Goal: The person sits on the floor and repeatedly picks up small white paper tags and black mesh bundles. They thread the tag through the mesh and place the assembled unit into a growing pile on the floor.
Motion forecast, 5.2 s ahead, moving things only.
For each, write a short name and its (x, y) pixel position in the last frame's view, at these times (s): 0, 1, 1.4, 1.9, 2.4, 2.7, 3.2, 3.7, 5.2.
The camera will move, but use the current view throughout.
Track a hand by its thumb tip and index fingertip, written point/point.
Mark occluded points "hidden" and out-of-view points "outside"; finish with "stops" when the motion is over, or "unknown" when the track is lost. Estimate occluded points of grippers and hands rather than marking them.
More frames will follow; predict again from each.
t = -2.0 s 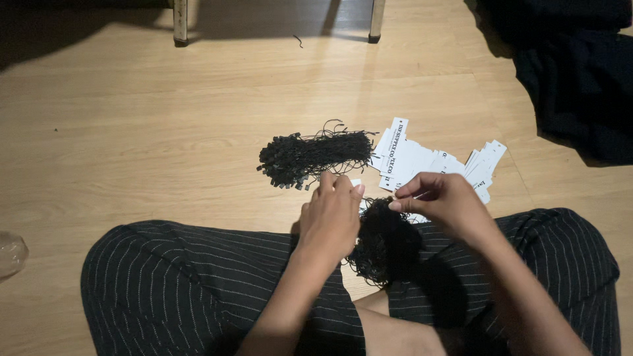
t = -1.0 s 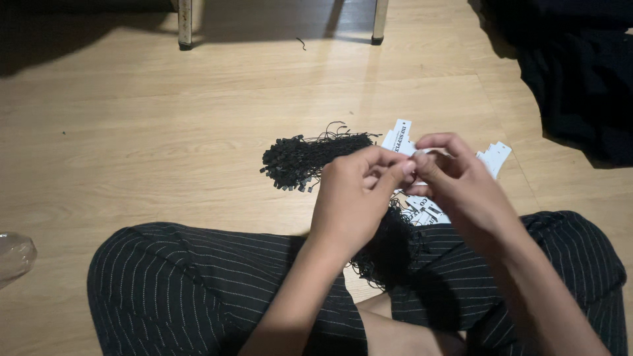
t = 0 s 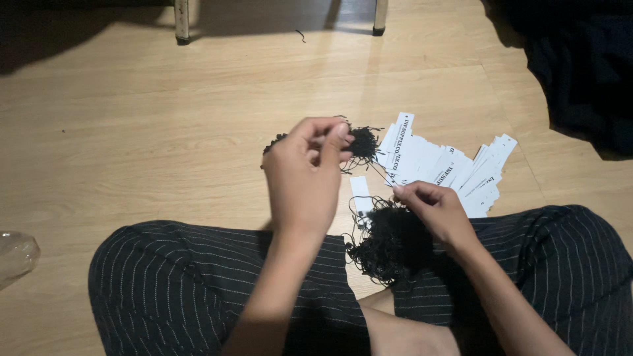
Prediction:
black tag string: (375, 164) (382, 162) (396, 154) (334, 106) (353, 142) (334, 141) (322, 133) hidden hidden
left hand: (341, 126)/(344, 122) (356, 122)/(364, 122) (364, 131)/(376, 130) (319, 89)/(327, 88) (326, 128)/(337, 113) (274, 131)/(277, 131) (278, 144)/(278, 142) (284, 141)/(276, 138) (348, 145)/(351, 161)
right hand: (395, 188)/(392, 194) (392, 191)/(392, 195) (415, 183)/(413, 174) (403, 208)/(406, 197) (374, 160)/(358, 181) (392, 152)/(391, 161) (367, 131)/(370, 127) (370, 204)/(370, 195) (394, 207)/(393, 196)

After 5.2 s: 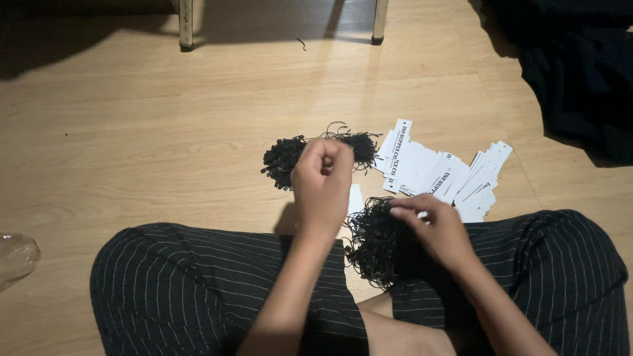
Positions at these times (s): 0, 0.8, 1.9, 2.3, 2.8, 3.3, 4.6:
black tag string: (369, 180) (391, 192) (344, 170) (366, 177) (333, 150) (325, 148) hidden
left hand: (347, 150)/(350, 165) (391, 187)/(395, 203) (332, 154)/(337, 165) (362, 166)/(353, 186) (283, 160)/(281, 171) (263, 159)/(255, 158) (385, 225)/(384, 222)
right hand: (392, 211)/(391, 200) (389, 198)/(388, 181) (389, 212)/(390, 197) (369, 182)/(364, 201) (382, 143)/(385, 145) (386, 141)/(390, 137) (391, 182)/(386, 183)

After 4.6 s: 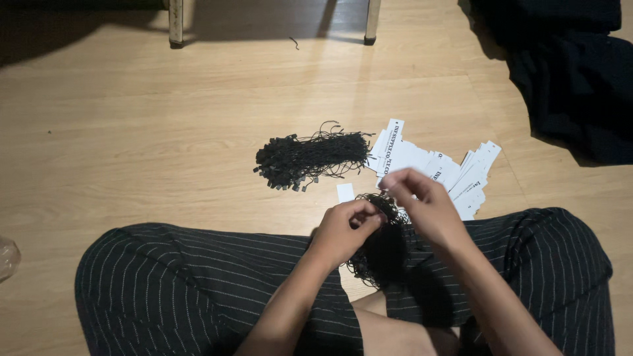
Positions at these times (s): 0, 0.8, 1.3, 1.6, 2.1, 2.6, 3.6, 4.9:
black tag string: (382, 200) (350, 168) (323, 135) (320, 137) hidden hidden hidden hidden
black tag string: hidden hidden hidden hidden hidden hidden (350, 191) (330, 185)
left hand: (380, 223)/(379, 219) (300, 153)/(307, 155) (281, 142)/(273, 147) (276, 146)/(262, 146) (362, 241)/(355, 236) (376, 227)/(374, 202) (333, 161)/(344, 168) (304, 150)/(322, 146)
right hand: (387, 179)/(381, 181) (397, 187)/(392, 193) (366, 131)/(371, 136) (375, 138)/(381, 129) (369, 231)/(364, 225) (386, 216)/(378, 205) (367, 236)/(366, 222) (432, 223)/(420, 211)

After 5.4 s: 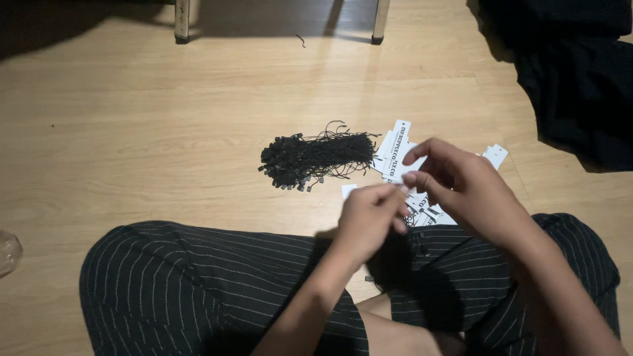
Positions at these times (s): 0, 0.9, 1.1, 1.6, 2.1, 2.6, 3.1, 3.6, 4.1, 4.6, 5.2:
black tag string: (405, 189) (362, 145) (337, 135) (315, 134) hidden hidden hidden hidden hidden hidden hidden
black tag string: hidden hidden hidden hidden hidden hidden (387, 200) (434, 193) (455, 163) (396, 185) (386, 194)
left hand: (406, 189)/(411, 204) (338, 125)/(361, 136) (289, 110)/(313, 118) (275, 139)/(274, 148) (293, 140)/(292, 141) (363, 224)/(364, 224) (380, 207)/(376, 197) (344, 198)/(337, 195) (383, 248)/(382, 226) (384, 222)/(382, 210) (380, 201)/(374, 179)
right hand: (406, 179)/(406, 168) (372, 171)/(351, 161) (375, 161)/(372, 178) (358, 129)/(361, 126) (363, 206)/(364, 204) (368, 219)/(366, 219) (399, 192)/(388, 203) (494, 178)/(489, 181) (488, 131)/(469, 134) (409, 164)/(403, 172) (394, 200)/(390, 206)

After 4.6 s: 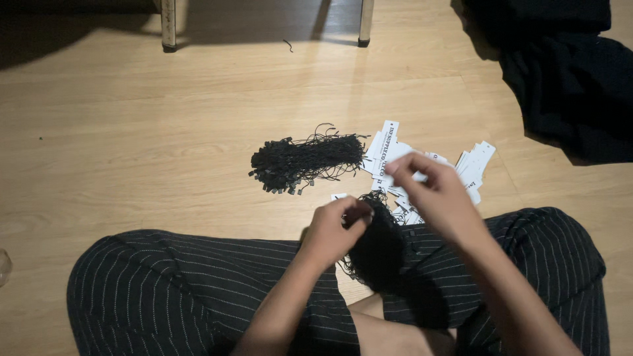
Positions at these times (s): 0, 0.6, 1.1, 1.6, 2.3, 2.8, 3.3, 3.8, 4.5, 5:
black tag string: (379, 186) (370, 196) (389, 175) (377, 177) (331, 137) (313, 145) hidden hidden hidden hidden
left hand: (370, 223)/(368, 211) (364, 202)/(359, 181) (381, 179)/(387, 171) (372, 168)/(371, 151) (275, 130)/(269, 123) (257, 160)/(247, 154) (350, 236)/(349, 212) (365, 235)/(366, 230) (380, 235)/(379, 237) (370, 202)/(369, 210)
right hand: (389, 165)/(385, 173) (378, 201)/(375, 208) (393, 171)/(389, 180) (382, 184)/(381, 201) (390, 147)/(389, 150) (362, 136)/(366, 131) (354, 234)/(354, 227) (368, 228)/(367, 222) (383, 200)/(384, 201) (392, 183)/(387, 192)

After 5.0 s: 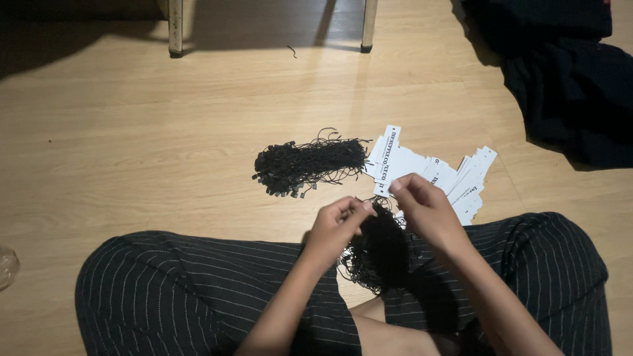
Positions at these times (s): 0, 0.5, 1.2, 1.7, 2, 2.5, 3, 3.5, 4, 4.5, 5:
black tag string: hidden hidden hidden hidden (380, 217) (375, 186) (370, 215) (374, 209) (370, 204) (374, 200) (361, 201)
left hand: (372, 205)/(371, 214) (380, 189)/(383, 211) (389, 246)/(391, 222) (368, 238)/(371, 208) (379, 224)/(376, 216) (384, 253)/(377, 241) (377, 233)/(374, 223) (371, 212)/(371, 211) (363, 203)/(361, 209) (355, 200)/(352, 202) (333, 199)/(335, 206)
right hand: (393, 188)/(389, 196) (384, 224)/(392, 219) (398, 235)/(408, 241) (384, 229)/(385, 233) (381, 214)/(383, 218) (379, 167)/(375, 167) (373, 220)/(370, 214) (378, 216)/(377, 215) (382, 217)/(379, 215) (396, 202)/(400, 206) (390, 205)/(388, 221)

